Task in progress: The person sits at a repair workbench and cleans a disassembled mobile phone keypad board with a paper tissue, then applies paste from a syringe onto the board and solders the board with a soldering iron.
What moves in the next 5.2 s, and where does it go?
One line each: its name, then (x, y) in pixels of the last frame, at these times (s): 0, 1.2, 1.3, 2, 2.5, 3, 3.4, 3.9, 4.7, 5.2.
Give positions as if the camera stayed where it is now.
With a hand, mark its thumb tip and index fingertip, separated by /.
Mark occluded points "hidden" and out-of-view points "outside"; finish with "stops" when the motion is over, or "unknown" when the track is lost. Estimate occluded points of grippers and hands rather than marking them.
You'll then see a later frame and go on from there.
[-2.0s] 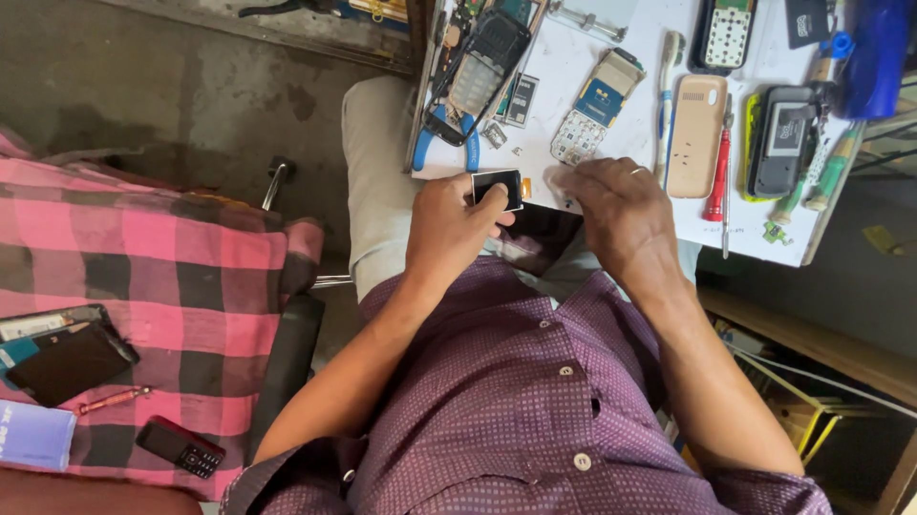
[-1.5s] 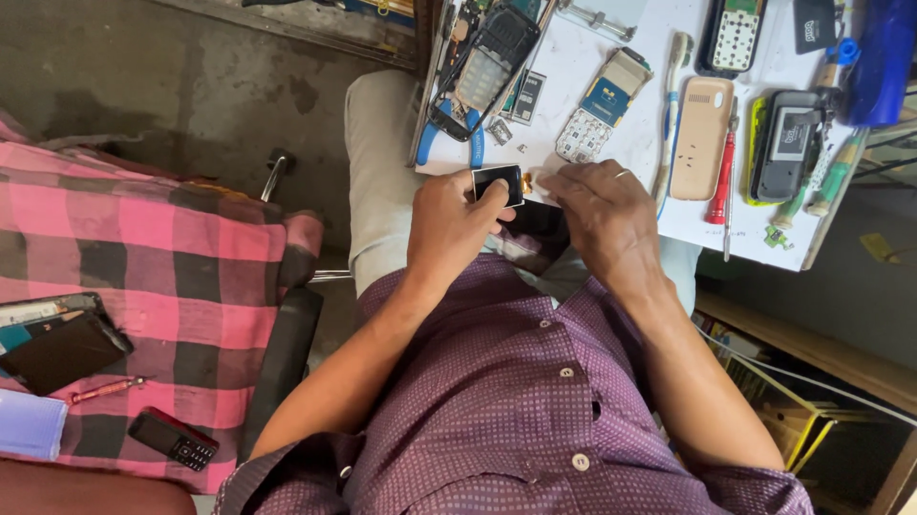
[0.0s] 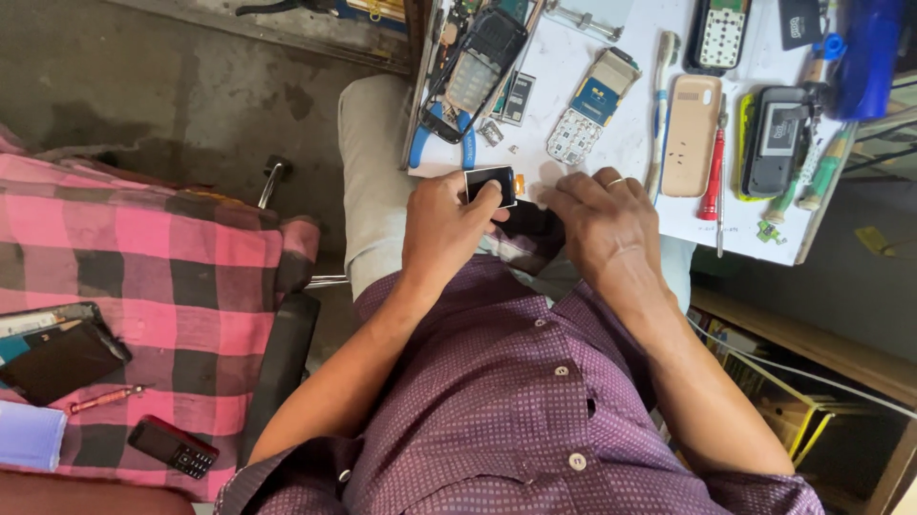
small phone LCD screen: (490, 187) (501, 181) (515, 151) (591, 105) (590, 109) (542, 104) (543, 116) (543, 140) (550, 142) (556, 141)
white paper tissue: (542, 190) (584, 183) (571, 177) (616, 121) (598, 116) (597, 113) (600, 120) (589, 130) (596, 132) (597, 132)
left hand: (497, 183)/(497, 191) (501, 181)/(510, 178) (511, 164)/(519, 158) (596, 127)/(595, 88) (589, 138)/(594, 69) (516, 104)/(546, 83) (516, 115)/(546, 95) (518, 146)/(538, 131) (527, 152)/(545, 137) (539, 164)/(549, 141)
right hand: (563, 205)/(538, 187) (599, 187)/(596, 166) (587, 186)/(582, 166) (620, 121)/(619, 105) (598, 119)/(598, 103) (609, 122)/(604, 103) (602, 147)/(605, 120) (567, 156)/(589, 136) (584, 157)/(597, 139) (578, 164)/(596, 144)

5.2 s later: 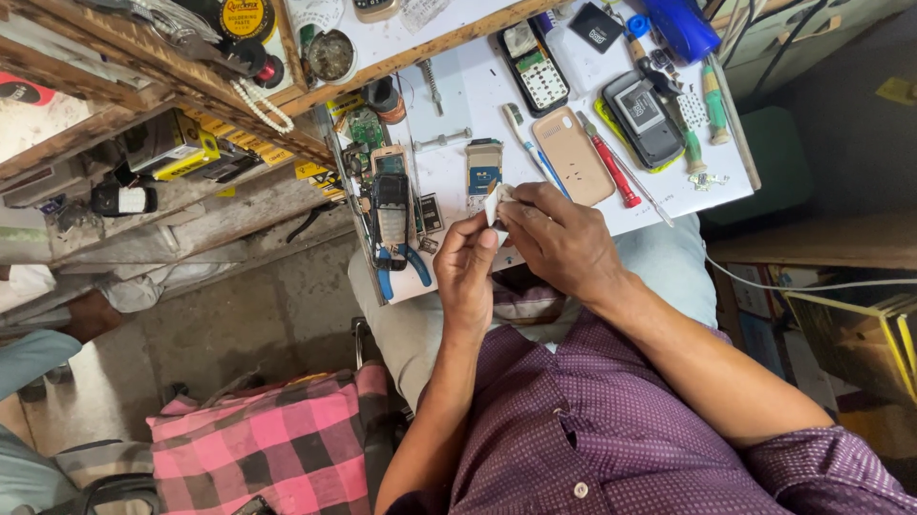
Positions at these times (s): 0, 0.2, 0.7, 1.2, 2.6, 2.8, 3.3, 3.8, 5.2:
white paper tissue: (506, 195) (506, 196) (514, 200) (497, 208) hidden hidden hidden hidden (521, 223)
left hand: (490, 237)/(492, 214) (497, 238)/(497, 216) (481, 234)/(491, 214) (475, 236)/(487, 214) (485, 244)/(489, 222) (484, 245)/(490, 225) (482, 245)/(484, 225) (484, 243)/(488, 219) (463, 242)/(478, 216)
right hand: (511, 223)/(508, 205) (510, 223)/(511, 206) (520, 211)/(521, 198) (518, 227)/(498, 208) (519, 229)/(508, 216) (514, 228)/(508, 215) (514, 236)/(503, 221) (521, 236)/(505, 218) (539, 240)/(542, 225)

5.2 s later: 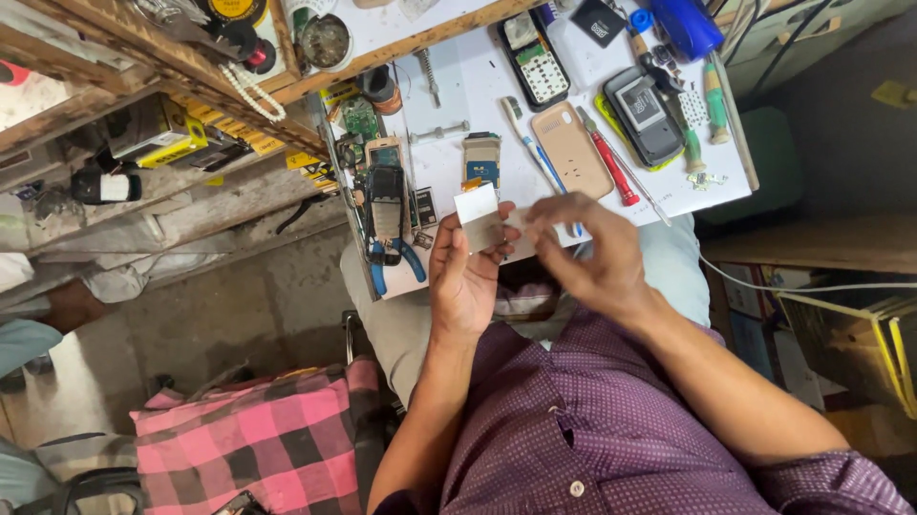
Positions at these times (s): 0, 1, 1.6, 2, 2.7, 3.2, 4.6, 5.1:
small phone LCD screen: (480, 217) (491, 221) (495, 223) (495, 221) (492, 221) (497, 225) (502, 214) (487, 210)
left hand: (458, 236)/(474, 210) (467, 241)/(481, 225) (473, 244)/(485, 232) (473, 243)/(485, 229) (473, 247)/(486, 228) (477, 246)/(489, 226) (495, 235)/(502, 220) (471, 231)/(482, 205)
right hand: (536, 235)/(540, 220) (519, 256)/(505, 248) (521, 255)/(509, 249) (523, 253)/(507, 247) (526, 257)/(506, 250) (528, 231)/(527, 214) (539, 212)/(518, 196) unknown

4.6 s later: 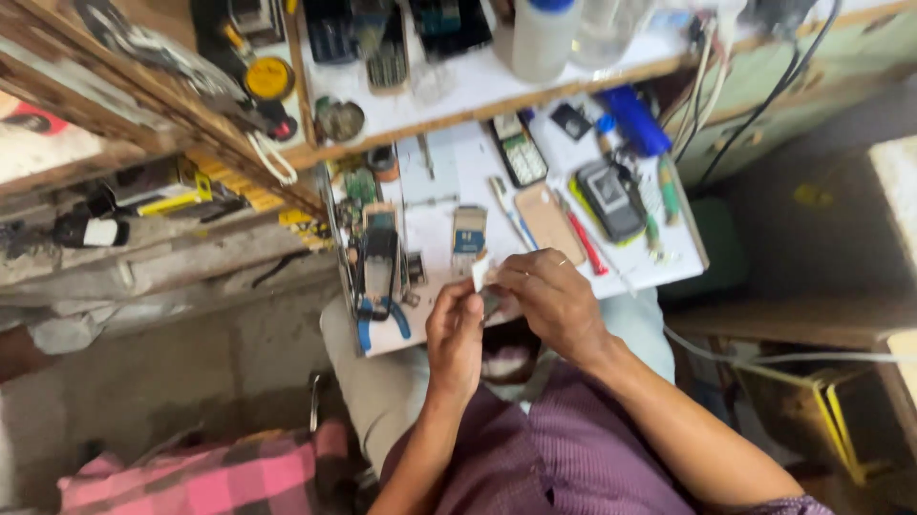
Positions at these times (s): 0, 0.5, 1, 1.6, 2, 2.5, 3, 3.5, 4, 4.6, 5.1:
small phone LCD screen: (483, 280) (471, 276) (463, 277) (471, 274) (473, 275) (469, 274) (470, 275) (472, 276) (473, 274) (474, 274) (483, 281)
left hand: (476, 300)/(482, 286) (455, 295)/(466, 272) (444, 294)/(458, 272) (460, 300)/(468, 279) (464, 302)/(470, 282) (464, 304)/(468, 284) (464, 302)/(468, 277) (468, 305)/(472, 283) (467, 299)/(472, 279) stops

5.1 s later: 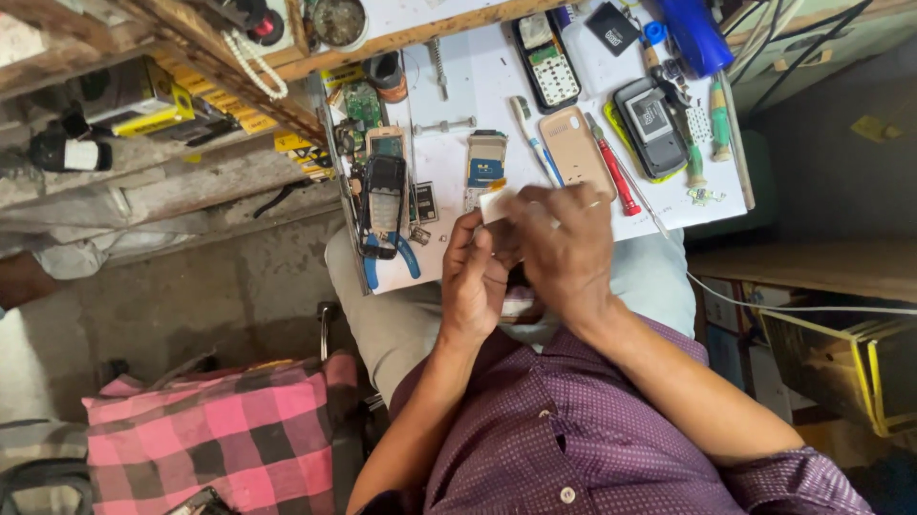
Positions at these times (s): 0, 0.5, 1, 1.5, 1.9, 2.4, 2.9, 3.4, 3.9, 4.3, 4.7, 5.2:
small phone LCD screen: (496, 216) (501, 215) (509, 217) (495, 208) (505, 225) (500, 234) (516, 242) (518, 241) (522, 241) (505, 233) (486, 229) (459, 224)
white paper tissue: hidden hidden (517, 198) hidden hidden hidden (515, 194) (514, 206) (523, 199) (627, 130) (682, 89) (644, 62)
left hand: (482, 240)/(491, 212) (489, 238)/(500, 211) (489, 233)/(496, 209) (484, 234)/(494, 207) (480, 238)/(496, 209) (473, 240)/(493, 203) (489, 249)/(511, 210) (492, 248)/(510, 206) (494, 249)/(516, 208) (478, 238)/(495, 205) (460, 235)/(478, 206) (434, 236)/(447, 204)
right hand: (523, 231)/(508, 203) (525, 225)/(509, 200) (525, 215)/(512, 196) (520, 223)/(501, 207) (571, 181)/(556, 162) (561, 198)/(550, 181) (540, 206)/(514, 186) (540, 235)/(518, 203) (554, 221)/(528, 200) (639, 129)/(647, 118) (698, 82)/(709, 80) (699, 72)/(693, 53)

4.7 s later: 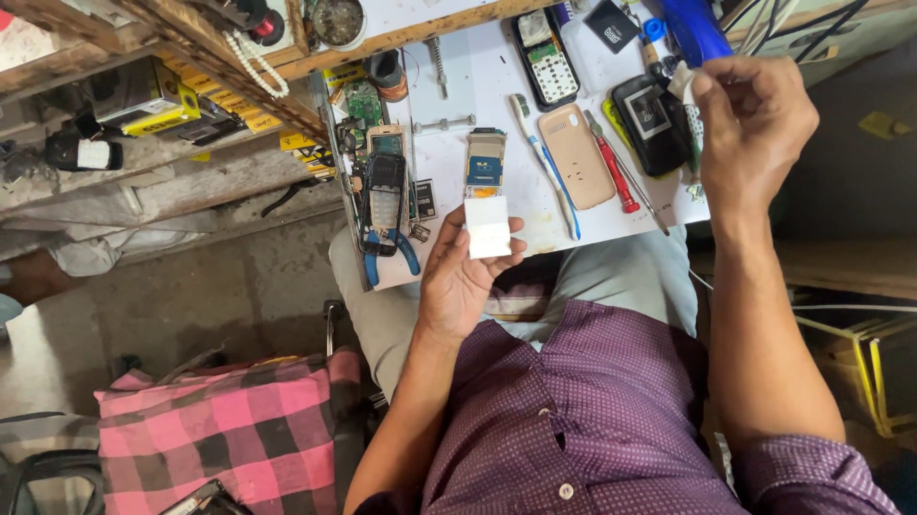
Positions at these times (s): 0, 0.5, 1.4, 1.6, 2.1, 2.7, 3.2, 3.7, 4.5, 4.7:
small phone LCD screen: (487, 227) (461, 222) (416, 193) (393, 179) (387, 171) stops
white paper tissue: (683, 86) (643, 59) (643, 59) (643, 59) (643, 59) (643, 59) (643, 59) (643, 59) hidden hidden
blue and white phone keypad board: (484, 167) (484, 167) (484, 167) (484, 167) (484, 167) (484, 167) (488, 174) (497, 185) stops
left hand: (461, 233)/(480, 205) (436, 234)/(449, 203) (433, 208)/(394, 176) (413, 192)/(366, 162) (404, 180)/(361, 155) (492, 217)/(462, 185) (498, 215)/(463, 174) (493, 225)/(472, 180) (508, 221)/(475, 181) (508, 220)/(478, 180)
right hand: (701, 78)/(712, 77) (701, 69)/(694, 49) (551, 196)/(556, 177) (567, 206)/(565, 187) (588, 233)/(588, 215) (618, 223)/(608, 202) (612, 228)/(605, 209) (611, 219)/(607, 202) (554, 28)/(563, 3) (553, 18)/outside

